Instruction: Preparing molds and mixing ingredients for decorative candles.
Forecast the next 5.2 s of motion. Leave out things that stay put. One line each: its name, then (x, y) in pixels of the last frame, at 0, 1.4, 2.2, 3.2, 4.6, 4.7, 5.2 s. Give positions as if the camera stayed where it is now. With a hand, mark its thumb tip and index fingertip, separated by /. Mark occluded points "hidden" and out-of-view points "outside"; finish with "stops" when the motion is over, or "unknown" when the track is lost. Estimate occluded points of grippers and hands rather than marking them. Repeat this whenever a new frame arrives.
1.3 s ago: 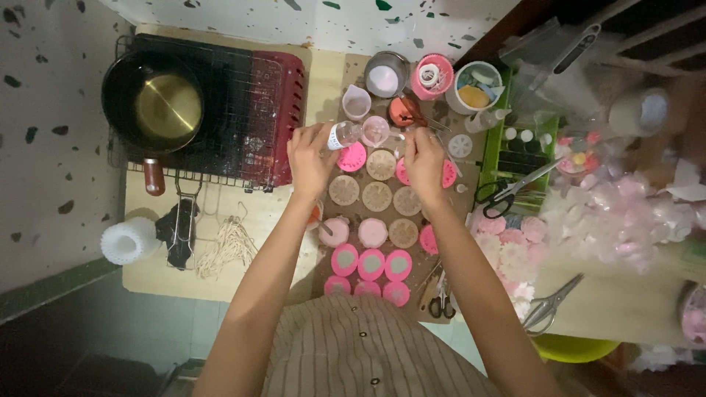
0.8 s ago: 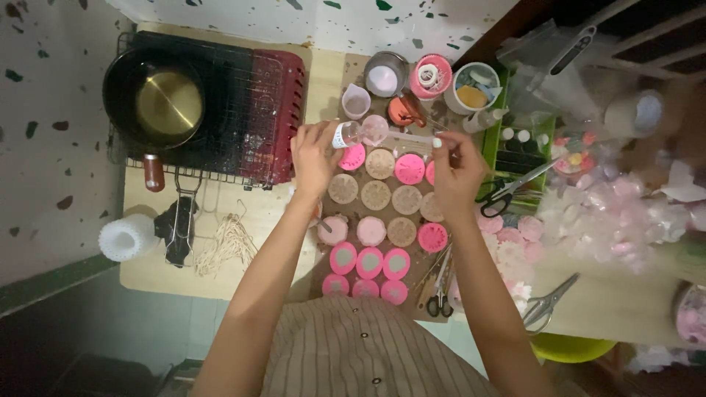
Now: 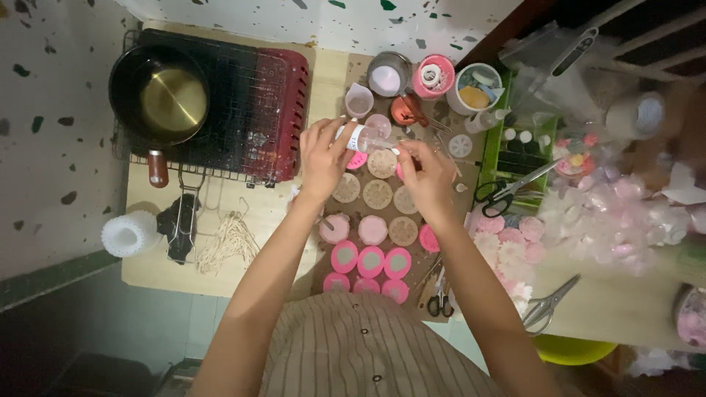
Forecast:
clear bottle of amber liquid with white label: (356, 138) (351, 137) (358, 138) (324, 113) (321, 141) (315, 152) (306, 176)
clear plastic pipette: (385, 147) (384, 144) (383, 147) (411, 132) (401, 133) stops
left hand: (349, 150)/(353, 121) (348, 150)/(350, 121) (352, 153)/(354, 122) (334, 128)/(322, 103) (315, 164)/(326, 131) (310, 174)/(318, 145) (299, 197)/(311, 162)
right hand: (400, 150)/(404, 144) (403, 155)/(409, 153) (393, 154)/(397, 147) (434, 137)/(437, 135) (424, 137)/(426, 131) (418, 138)/(418, 130) (415, 138)/(417, 135)

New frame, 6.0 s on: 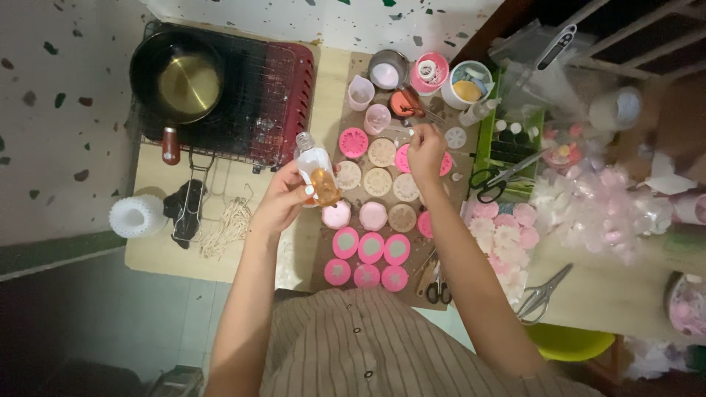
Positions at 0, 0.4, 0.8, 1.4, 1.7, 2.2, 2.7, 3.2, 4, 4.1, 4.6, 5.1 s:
clear bottle of amber liquid with white label: (317, 172) (311, 182) (307, 185) (313, 198) (317, 198) (330, 163) (346, 172) (360, 189) (352, 179) (353, 179) (352, 171) (363, 155)
clear plastic pipette: (398, 130) (397, 127) (426, 98) (458, 127) (458, 139) (452, 188) (415, 196) (395, 208) (392, 199) (392, 199) (395, 191) (399, 167)
left hand: (311, 189)/(320, 161) (307, 200)/(313, 171) (303, 207)/(308, 175) (309, 226)/(319, 184) (320, 222)/(317, 176) (329, 186)/(316, 146) (332, 184)/(331, 157) (338, 195)/(337, 174) (336, 188)/(335, 166) (336, 187)/(335, 165) (338, 182)/(337, 158) (348, 166)/(347, 140)
right hand: (415, 132)/(416, 131) (416, 132)/(418, 133) (450, 126)/(451, 121) (508, 169)/(513, 163) (506, 181)/(510, 173) (520, 224)/(525, 219) (465, 212)/(466, 202) (410, 214)/(417, 212) (408, 214)/(414, 198) (408, 214)/(414, 197) (406, 208)/(413, 190) (415, 183)/(423, 169)

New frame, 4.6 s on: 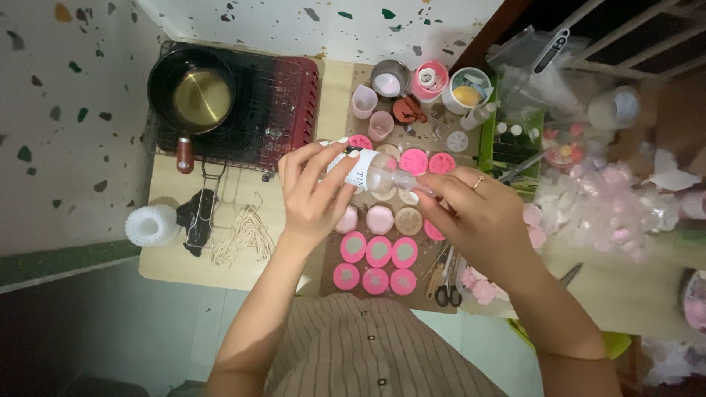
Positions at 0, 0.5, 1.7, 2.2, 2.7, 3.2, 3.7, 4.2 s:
clear bottle of amber liquid with white label: (366, 169) (375, 154) (344, 125) (333, 135) (324, 149) (317, 166) (318, 177) (333, 194)
clear plastic pipette: (408, 183) (410, 162) (409, 133) (405, 137) (400, 130) (400, 131) (395, 128) (397, 125)
left hand: (353, 180)/(352, 156) (360, 166)/(360, 140) (342, 141)/(334, 114) (334, 151)/(323, 123) (328, 164)/(315, 139) (323, 180)/(307, 155) (325, 192)/(308, 167) (340, 207)/(322, 184)
right hand: (419, 199)/(425, 181) (426, 176)/(433, 163) (423, 136)/(428, 136) (418, 135)/(423, 135) (411, 131)/(411, 124) (410, 131)/(412, 126) (406, 126)/(410, 126) (403, 130)/(405, 128)

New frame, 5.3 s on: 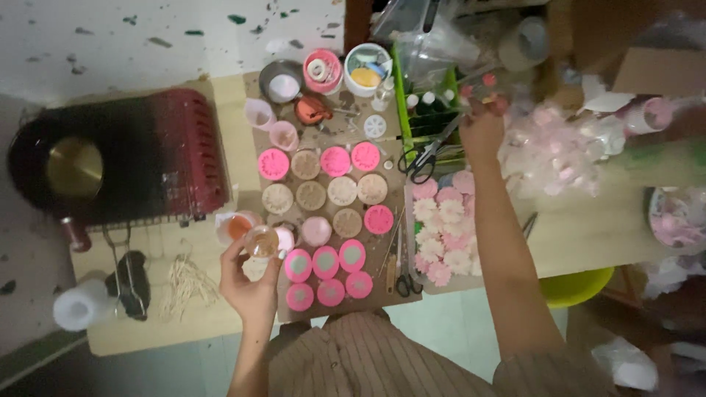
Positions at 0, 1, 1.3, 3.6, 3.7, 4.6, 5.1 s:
clear bottle of amber liquid with white label: (260, 243) (318, 217) (329, 208) (337, 92) stops
small metal stirring spoon: (246, 241) (246, 241) (246, 241) (246, 241) (246, 241) (246, 241) (226, 245)
left hand: (276, 256)/(247, 237) (305, 245)/(286, 219) (314, 238)/(303, 210) unknown
right hand: (465, 116)/(469, 96) (353, 210)/(348, 196) (359, 212)/(356, 201) (350, 326)/(343, 307) (354, 345)/(346, 331) (266, 279)/(257, 267) (241, 240)/(252, 234)

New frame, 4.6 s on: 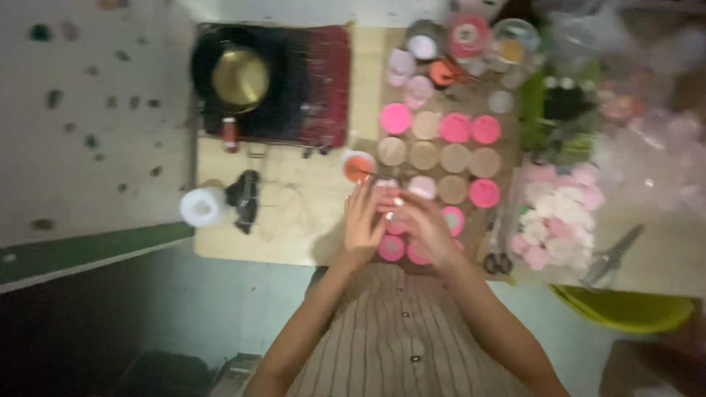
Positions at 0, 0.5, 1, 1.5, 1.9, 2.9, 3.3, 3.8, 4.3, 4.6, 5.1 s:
small metal stirring spoon: (364, 172) (365, 175) (352, 173) (352, 165) (348, 166) (350, 168) (346, 163) (348, 165) stops
left hand: (385, 217)/(377, 186) (224, 193)/(224, 192) (222, 169)/(226, 169) (218, 179)/(218, 174) (221, 178)/(221, 171) (233, 189)/(234, 182) (225, 193)/(226, 184) (223, 184)/(225, 176) (221, 185)/(223, 175) (220, 181)/(221, 174) (215, 180)/(216, 172)
right hand: (404, 207)/(392, 197) (369, 175)/(375, 173) (349, 175)/(352, 170) (350, 163)/(355, 161) (347, 169)/(350, 168) stops

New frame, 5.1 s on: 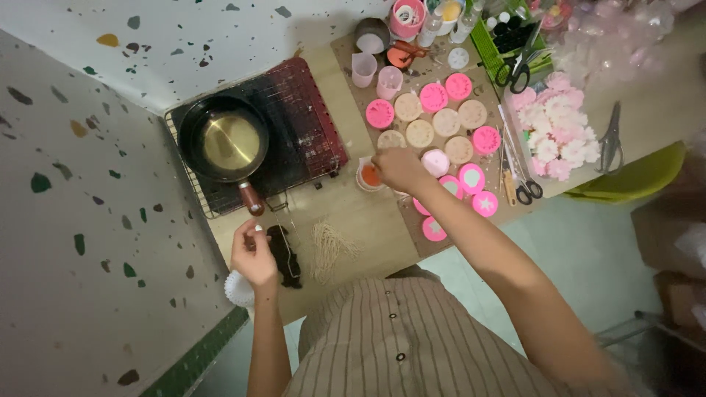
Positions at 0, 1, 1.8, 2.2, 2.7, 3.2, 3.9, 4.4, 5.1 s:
left hand: (256, 228)/(253, 221) (252, 231)/(249, 223) (250, 235)/(248, 227) (241, 239)/(239, 233) (233, 241)/(224, 234) (222, 260)/(220, 243) stops

